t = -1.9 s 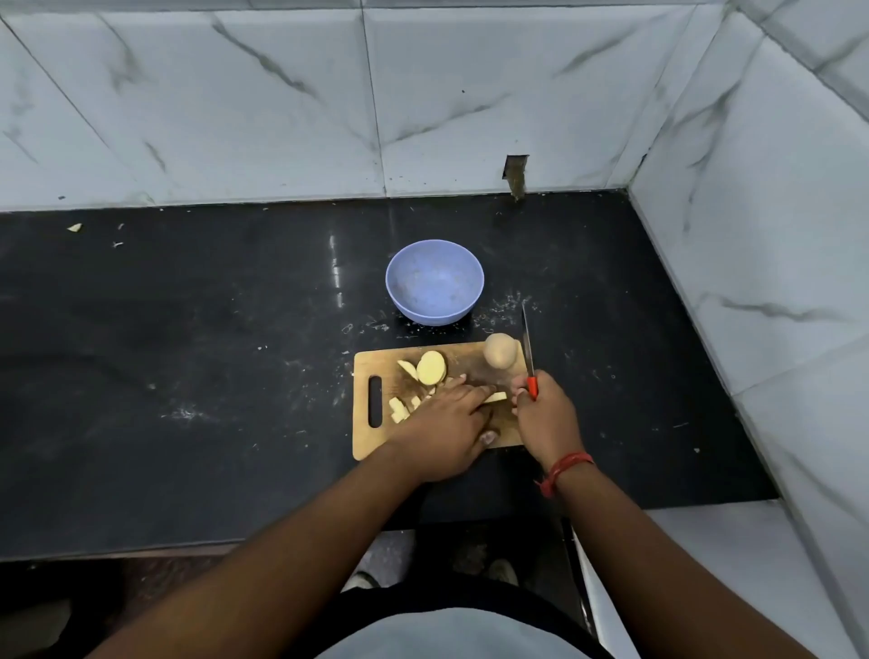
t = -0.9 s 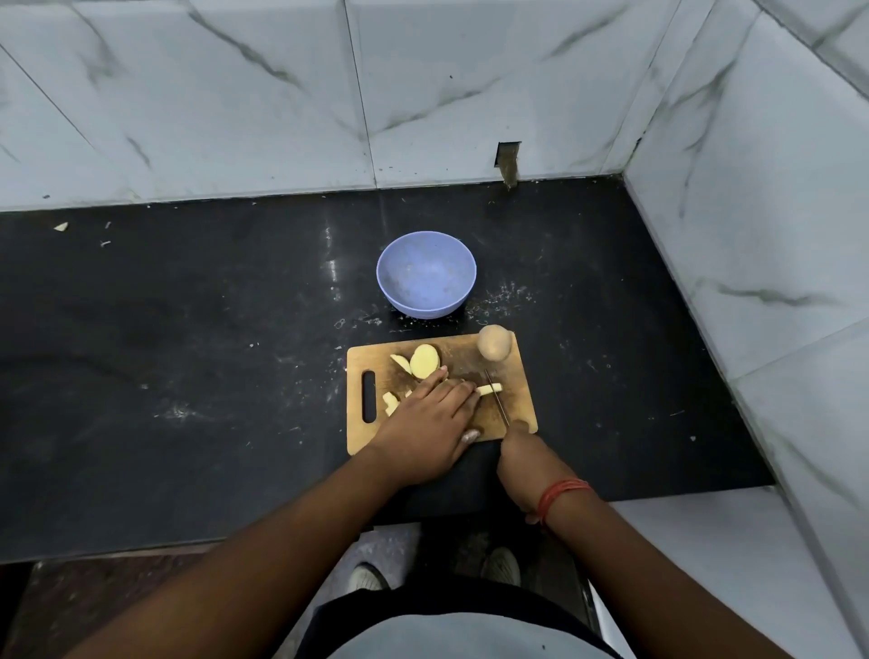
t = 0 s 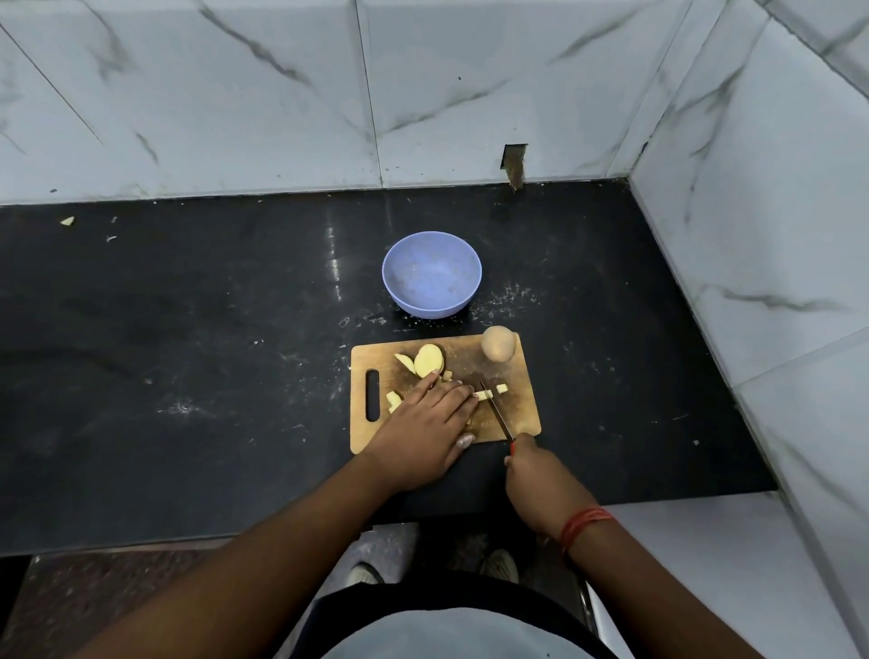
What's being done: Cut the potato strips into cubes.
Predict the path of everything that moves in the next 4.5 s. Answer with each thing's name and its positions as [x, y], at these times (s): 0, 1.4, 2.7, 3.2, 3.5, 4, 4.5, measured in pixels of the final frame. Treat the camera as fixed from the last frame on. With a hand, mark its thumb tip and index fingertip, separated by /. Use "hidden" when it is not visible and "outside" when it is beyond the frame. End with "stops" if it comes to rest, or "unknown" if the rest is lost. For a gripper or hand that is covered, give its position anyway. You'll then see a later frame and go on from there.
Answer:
red-handled knife: [500, 416] [546, 400] [528, 385] [549, 396] [524, 419] [521, 417] [521, 402]
curved potato strip: [405, 361] [405, 361] [406, 352] [502, 392] stops
left hand: [470, 432]/[471, 394] [511, 442]/[508, 395] [406, 375]/[409, 362] [496, 422]/[492, 394] [491, 434]/[487, 394] stops
right hand: [515, 459]/[517, 452] [533, 434]/[534, 440] [513, 416]/[514, 426] [539, 425]/[539, 438] [528, 444]/[534, 455] [530, 450]/[533, 451] [540, 447]/[539, 441]

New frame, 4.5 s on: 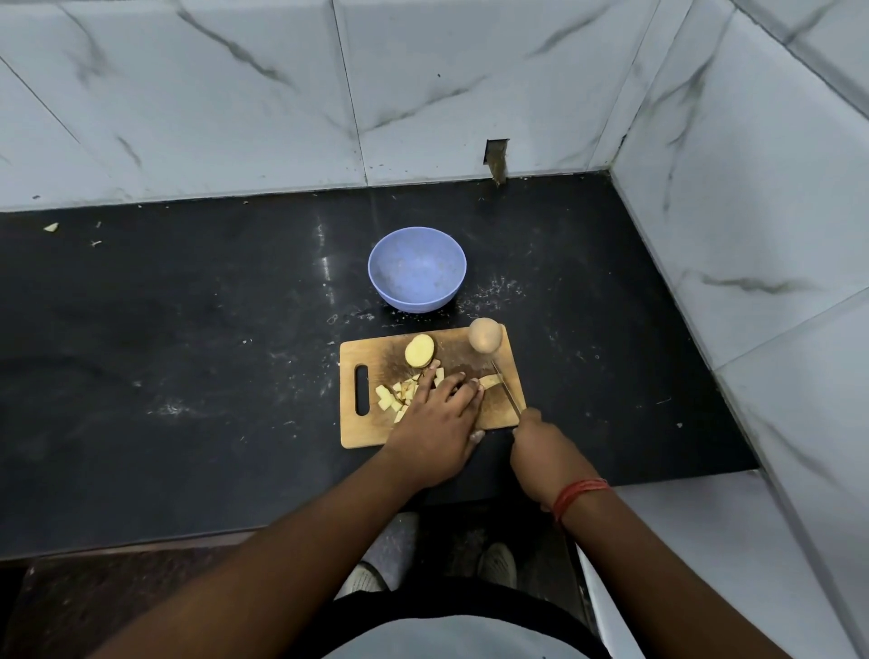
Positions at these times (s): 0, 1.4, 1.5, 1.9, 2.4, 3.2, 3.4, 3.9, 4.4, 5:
red-handled knife: [508, 391] [505, 404] [505, 403] [505, 407] [500, 400] [505, 409] [519, 430] [564, 390] [528, 375] [472, 359]
left hand: [480, 429]/[475, 386] [486, 430]/[475, 388] [485, 429]/[475, 386] [485, 429]/[475, 384] [483, 429]/[474, 388] [483, 429]/[474, 385] [486, 425]/[474, 386] [494, 417]/[485, 384] [441, 368]/[432, 355] [451, 378]/[452, 356]
right hand: [528, 434]/[527, 428] [523, 443]/[525, 432] [527, 443]/[527, 426] [537, 457]/[534, 436] [523, 434]/[520, 429] [531, 448]/[526, 435] [528, 459]/[536, 467] [555, 418]/[562, 437] [522, 403]/[523, 416] [474, 390]/[463, 389]

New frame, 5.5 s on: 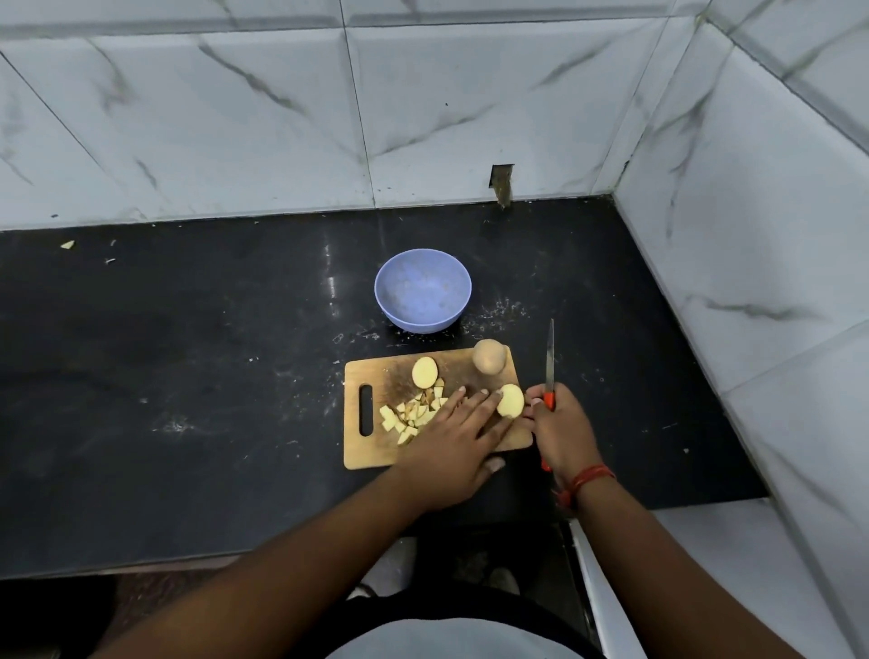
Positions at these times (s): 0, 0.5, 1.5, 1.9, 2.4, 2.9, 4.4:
red-handled knife: [550, 372] [529, 371] [510, 421] [505, 416] [513, 441] [511, 428] [527, 413]
round potato slice: [511, 401] [499, 403] stops
left hand: [500, 458]/[506, 411] [463, 449]/[466, 401] [486, 458]/[486, 415] [484, 454]/[486, 415] [487, 454]/[486, 416] [488, 455]/[485, 411] [481, 450]/[483, 412]
right hand: [536, 400]/[524, 395] [525, 403]/[512, 400] [528, 449]/[526, 444] [518, 449]/[520, 435] [533, 503]/[536, 485] [528, 460]/[529, 444] [542, 452]/[540, 453]

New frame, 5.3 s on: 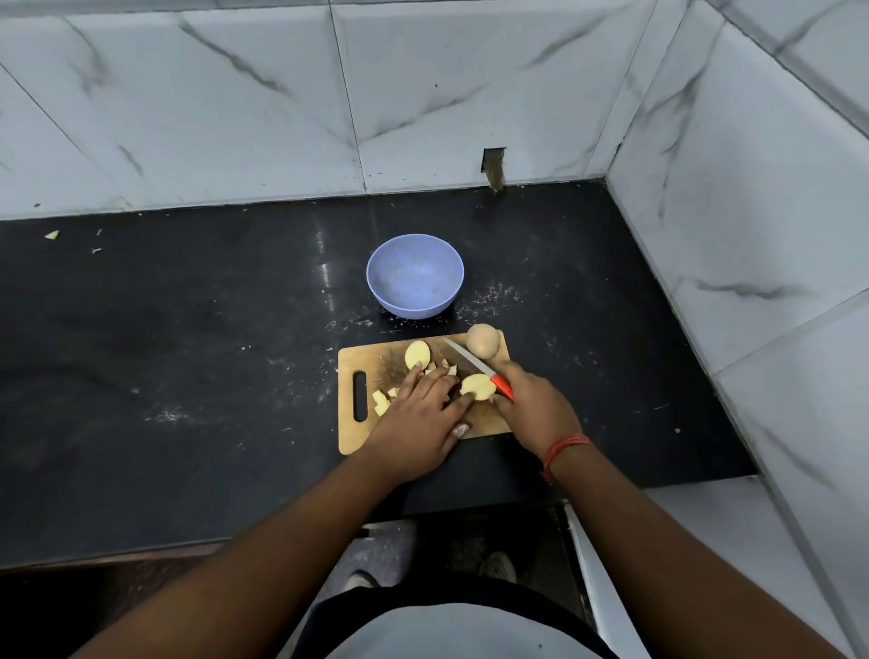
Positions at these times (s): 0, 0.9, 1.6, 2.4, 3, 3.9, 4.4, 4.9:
red-handled knife: [482, 368] [486, 366] [495, 400] [493, 408] [489, 411] [486, 407] [480, 405] [478, 408]
right hand: [491, 395]/[490, 368] [493, 390]/[489, 387] [514, 439]/[510, 434] [506, 451]/[509, 446] [497, 464]/[505, 461] [497, 456]/[499, 448] [497, 471]/[496, 442] [477, 448]/[473, 439]

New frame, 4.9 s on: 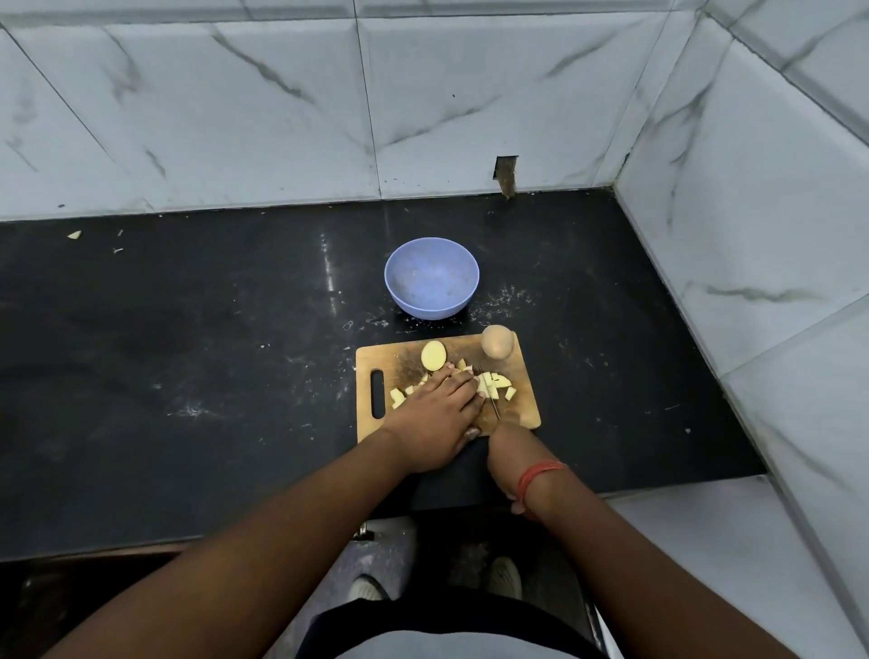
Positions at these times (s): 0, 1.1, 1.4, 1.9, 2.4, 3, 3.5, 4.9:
red-handled knife: [494, 406] [554, 379] [536, 358] [475, 349] [539, 339] [523, 351] [519, 403] [526, 409]
round potato slice: [433, 355] [433, 355] [434, 353] [419, 340] [513, 371] [499, 384] stops
left hand: [476, 427]/[479, 389] [486, 418]/[480, 379] [456, 378]/[450, 353] [445, 362]/[439, 358] [509, 412]/[510, 363] [489, 426]/[493, 392] [489, 424]/[492, 395] [487, 416]/[496, 384]
right hand: [494, 445]/[489, 436] [544, 415]/[540, 424] [528, 391]/[523, 399] [482, 374]/[474, 379] [522, 368]/[513, 363] [526, 376]/[521, 380] [532, 428]/[533, 429] [538, 456]/[539, 448]

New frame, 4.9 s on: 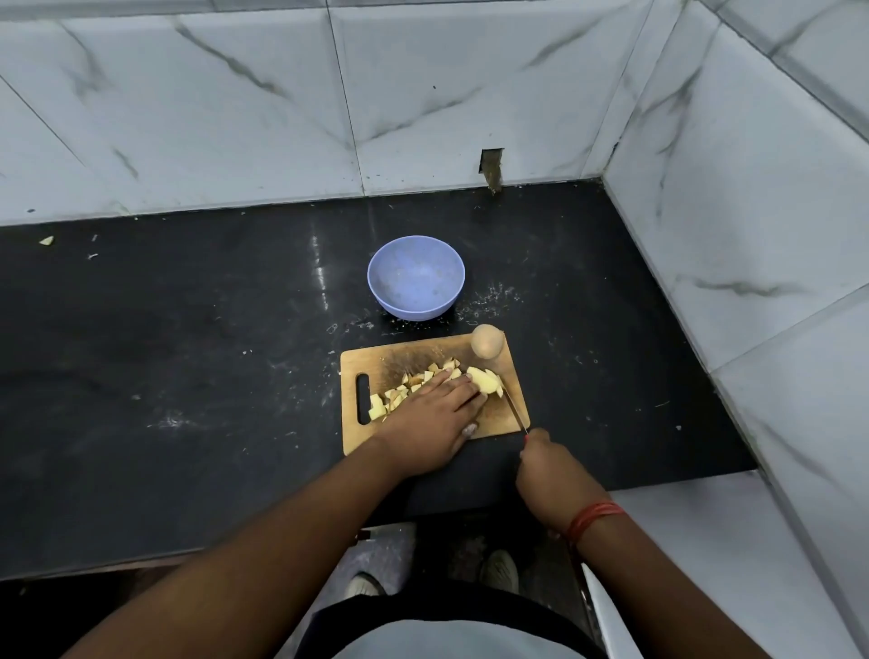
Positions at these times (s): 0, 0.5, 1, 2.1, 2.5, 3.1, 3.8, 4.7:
red-handled knife: [515, 410] [511, 410] [495, 394] [495, 394] [494, 391] [488, 389] [541, 394] [485, 358]
right hand: [527, 458]/[528, 450] [531, 460]/[530, 455] [510, 440]/[510, 423] [515, 427]/[510, 403] [515, 425]/[509, 401] [507, 436]/[509, 402] [547, 427]/[555, 433] [510, 382]/[497, 364]

